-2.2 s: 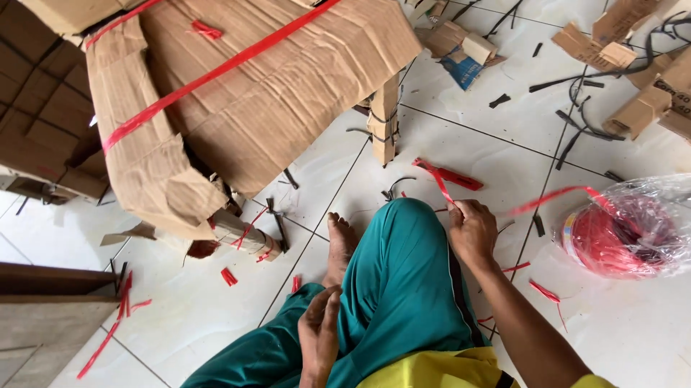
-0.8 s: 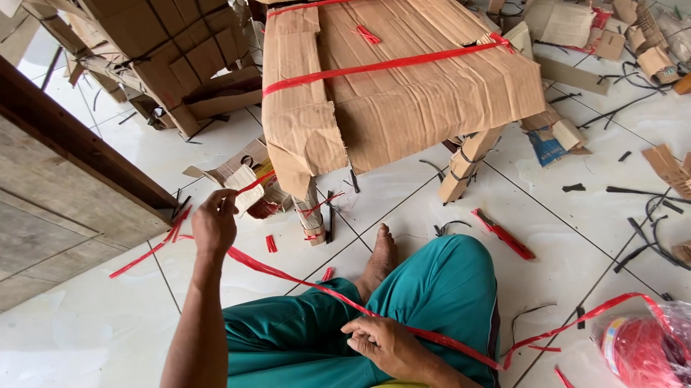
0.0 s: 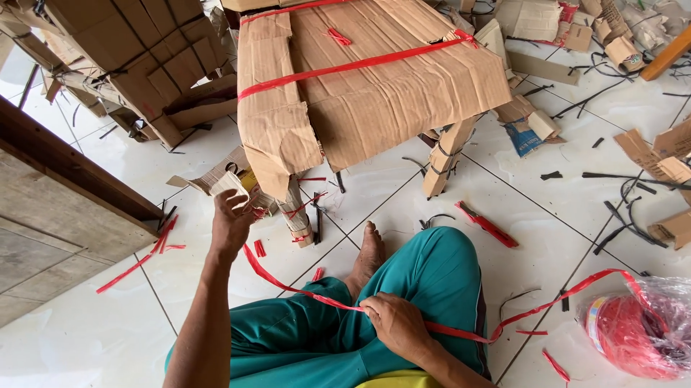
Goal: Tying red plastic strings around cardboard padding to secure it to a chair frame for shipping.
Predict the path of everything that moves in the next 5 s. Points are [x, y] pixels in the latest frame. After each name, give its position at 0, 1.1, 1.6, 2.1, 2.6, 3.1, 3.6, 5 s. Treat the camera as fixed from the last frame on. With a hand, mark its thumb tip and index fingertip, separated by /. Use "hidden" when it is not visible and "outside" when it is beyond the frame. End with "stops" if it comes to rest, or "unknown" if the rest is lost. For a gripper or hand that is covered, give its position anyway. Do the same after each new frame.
long red plastic string: [329, 302] [330, 287] [341, 282] [322, 282] [308, 280] [276, 176] [398, 296] [320, 276]
left hand: [247, 215]/[237, 191] [248, 178]/[258, 178] [272, 170]/[273, 172] [275, 171]/[266, 165] [245, 166]/[237, 152] [280, 161]/[246, 164] [281, 181]/[283, 175] [253, 179]/[261, 177]
right hand: [366, 309]/[361, 304] [355, 298]/[354, 288] [362, 232]/[363, 230] [329, 207]/[323, 217] [304, 182]/[292, 186] [275, 203]/[269, 206] [297, 192]/[288, 173] [271, 193]/[257, 167]

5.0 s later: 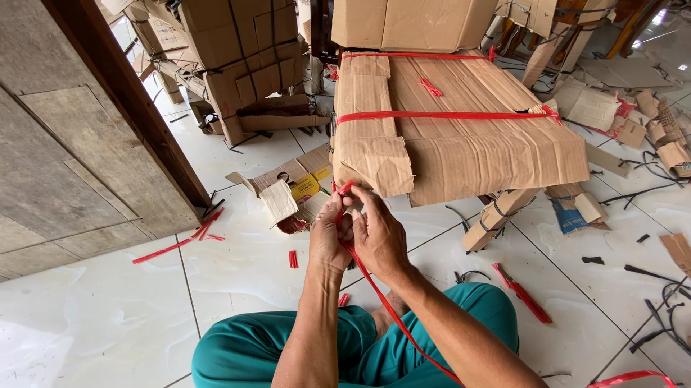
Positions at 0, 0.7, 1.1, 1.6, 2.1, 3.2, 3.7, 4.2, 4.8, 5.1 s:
long red plastic string: [383, 302] [353, 237] [359, 231] [373, 226] [394, 220] [356, 267] [369, 304] [356, 296] [357, 293] [356, 273]
left hand: [337, 194]/[344, 195] [342, 180]/[340, 190] [349, 181]/[341, 190] [320, 172]/[342, 195] [319, 162]/[324, 181] [334, 198]/[344, 200] [344, 217]/[342, 231] [340, 205]/[343, 201] [346, 198]/[345, 200] [336, 191]/[324, 185]
right hand: [358, 211]/[351, 186] [352, 250]/[347, 268] [367, 245]/[357, 261] [391, 240]/[379, 259] [425, 235]/[412, 256] [365, 285]/[351, 303] [339, 199]/[339, 205] [346, 212]/[343, 213] [343, 190]/[342, 194] [346, 199]/[344, 200]

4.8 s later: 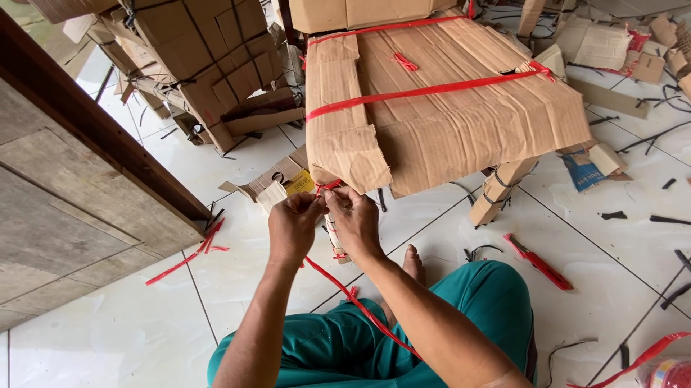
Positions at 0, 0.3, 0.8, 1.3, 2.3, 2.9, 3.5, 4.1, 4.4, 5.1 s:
long red plastic string: [351, 296] [348, 276] [355, 280] [359, 284] [321, 210] [318, 219] [375, 294] [425, 323] [451, 321] [421, 338]
red utility knife: [544, 267] [544, 267] [544, 267] [544, 267] [544, 267] [544, 267] [544, 267] [544, 267] [534, 253] [582, 258]
left hand: [327, 199]/[327, 201] [315, 193]/[302, 189] [323, 196]/[307, 183] [320, 202]/[305, 191] [277, 159]/[285, 176] [291, 154]/[292, 180] [286, 165]/[287, 191] [303, 186]/[312, 197] [340, 191]/[322, 192] [334, 190]/[354, 194]
right hand: [321, 192]/[321, 196] [327, 199]/[326, 200] [326, 205]/[321, 174] [334, 201]/[335, 212] [352, 183]/[332, 196] [331, 207]/[333, 205] [345, 223]/[340, 217] [553, 261]/[541, 248] [551, 268]/[555, 247] [574, 277]/[568, 266]

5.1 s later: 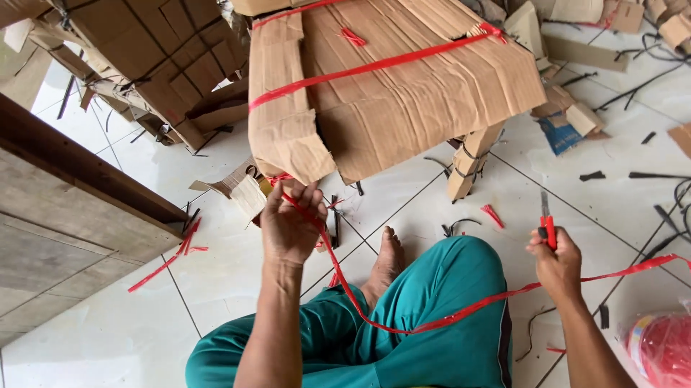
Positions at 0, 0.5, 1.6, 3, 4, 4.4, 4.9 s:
long red plastic string: [378, 325] [372, 324] [350, 315] [386, 322] [425, 300] stops
red utility knife: [547, 226] [472, 238] [303, 210] [542, 208] hidden hidden [522, 242]
left hand: [280, 185]/[302, 188] [293, 181]/[295, 182] [261, 199]/[278, 216] [291, 257]/[252, 254] [340, 146]/[325, 111] [347, 151]/[332, 100] [350, 157]/[326, 105]
right hand: [538, 247]/[533, 236] [470, 252]/[459, 240] [313, 218]/[306, 208] [535, 220]/[529, 220] [561, 95]/[515, 111] [515, 88]/[520, 78] [445, 153]/[442, 164]

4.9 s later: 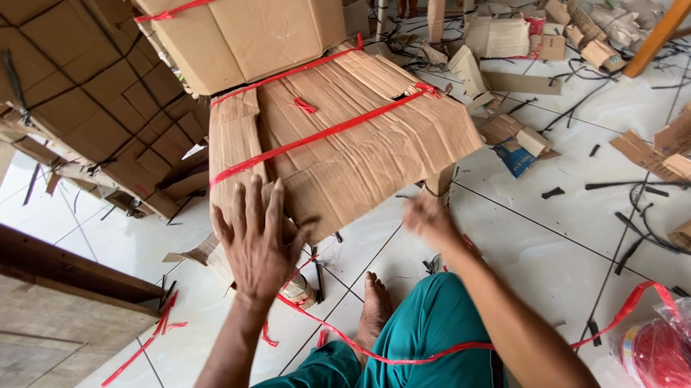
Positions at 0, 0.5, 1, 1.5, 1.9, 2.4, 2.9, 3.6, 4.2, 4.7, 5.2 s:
long red plastic string: [405, 361] [443, 359] [385, 301] [477, 193] [447, 197] [424, 171] [387, 207] [371, 161] [372, 168] [346, 216] [345, 271]
cardboard-wrapped wooden chair: [329, 135] [331, 142] [331, 142] [331, 142] [326, 130] [250, 125] [222, 143] [224, 146] [224, 142] [224, 136] [259, 134]
left hand: [312, 223]/[280, 180] [372, 371]/[365, 347] [325, 343]/[328, 361] [273, 283]/[212, 277] [242, 223]/[193, 228] [128, 189]/[100, 195] [310, 263]/[239, 275] [302, 295]/[258, 285] [161, 289]/[149, 284] [224, 286]/[216, 285] [361, 280]/[366, 278]
right hand: [406, 201]/[406, 211] [373, 367]/[374, 367] [430, 289]/[424, 285] [503, 149]/[488, 139] [455, 152]/[447, 146] [371, 191]/[351, 185] [368, 226]/[339, 245] [356, 100]/[348, 113] [350, 184]/[334, 200] [330, 244]/[315, 228] [358, 307]/[355, 310]

